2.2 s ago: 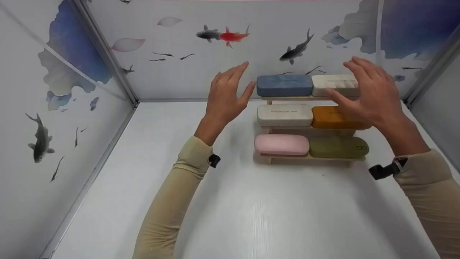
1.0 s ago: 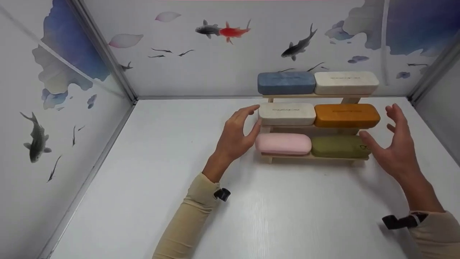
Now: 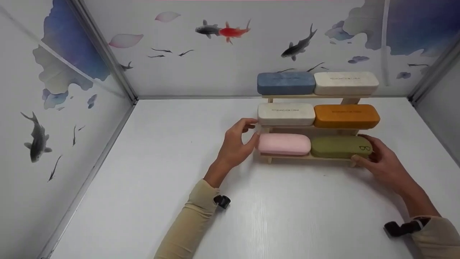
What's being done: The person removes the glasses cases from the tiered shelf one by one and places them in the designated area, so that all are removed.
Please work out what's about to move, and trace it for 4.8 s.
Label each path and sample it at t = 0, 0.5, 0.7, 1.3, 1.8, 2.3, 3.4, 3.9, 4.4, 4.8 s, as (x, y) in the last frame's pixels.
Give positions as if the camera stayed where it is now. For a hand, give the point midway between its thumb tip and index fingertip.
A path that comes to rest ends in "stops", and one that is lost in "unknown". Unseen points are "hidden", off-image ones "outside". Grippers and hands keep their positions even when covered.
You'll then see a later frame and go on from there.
pink glasses case: (284, 144) (284, 144) (284, 144) (283, 143) (283, 144) (281, 143) (260, 140) (245, 139) (232, 132) (235, 126)
left hand: (262, 128) (266, 135) (268, 139) (269, 144) (269, 144) (268, 142) (249, 138) (234, 137) (222, 132) (227, 126)

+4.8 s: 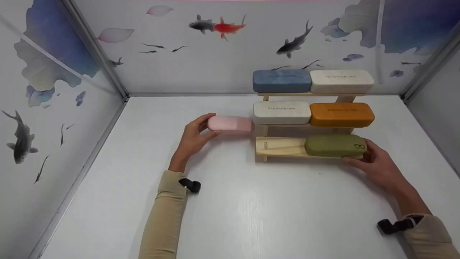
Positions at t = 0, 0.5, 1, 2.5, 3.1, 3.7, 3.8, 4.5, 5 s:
left hand: (221, 124) (222, 119) (222, 118) (222, 117) (248, 121) (260, 127) (262, 128) (297, 140) (308, 141)

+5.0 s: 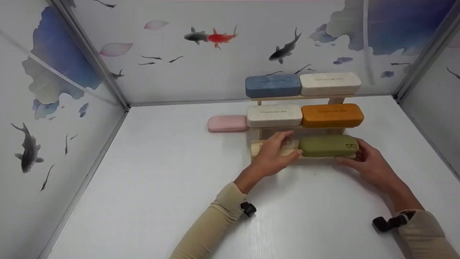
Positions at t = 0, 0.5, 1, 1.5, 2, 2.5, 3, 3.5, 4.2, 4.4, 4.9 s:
olive green glasses case: (328, 146) (328, 146) (328, 145) (329, 145) (327, 145) (318, 142) (293, 125) (263, 113) (223, 111) (217, 112) (208, 119)
left hand: (300, 143) (308, 145) (313, 144) (315, 144) (314, 144) (303, 140) (277, 126) (246, 116) (210, 115) (205, 116) (197, 120)

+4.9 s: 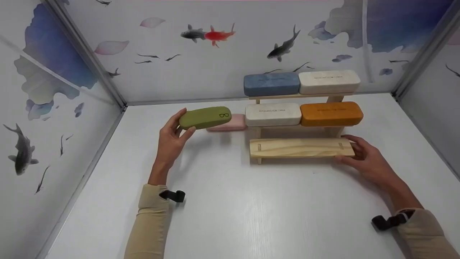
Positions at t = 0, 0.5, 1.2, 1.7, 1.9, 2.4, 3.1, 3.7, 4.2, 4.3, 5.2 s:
olive green glasses case: (206, 118) (196, 120) (186, 121) stops
left hand: (195, 120) (186, 121) (177, 122) (172, 124) (172, 124) (173, 124) (172, 124) (172, 123) (176, 119) (181, 118) (223, 112)

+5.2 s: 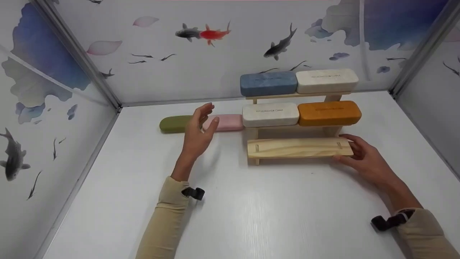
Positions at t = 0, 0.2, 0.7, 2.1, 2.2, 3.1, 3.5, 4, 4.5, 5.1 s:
off-white glasses case: (270, 114) (270, 114) (270, 114) (269, 115) (268, 116) (253, 119) (242, 120) (226, 122) (220, 124) (219, 133)
left hand: (219, 112) (228, 112) (243, 114) (255, 116) (254, 116) (239, 118) (228, 119) (212, 123) (207, 124) (207, 131)

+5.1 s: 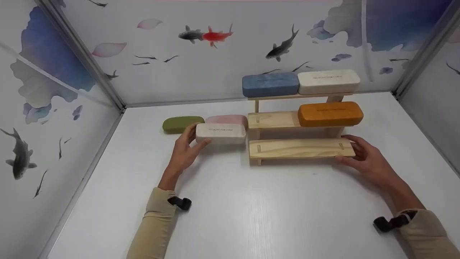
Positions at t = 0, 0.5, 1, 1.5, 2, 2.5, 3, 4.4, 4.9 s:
left hand: (209, 131) (216, 133) (216, 139) (216, 138) (220, 127) (241, 120) (262, 117) (298, 117) (304, 117)

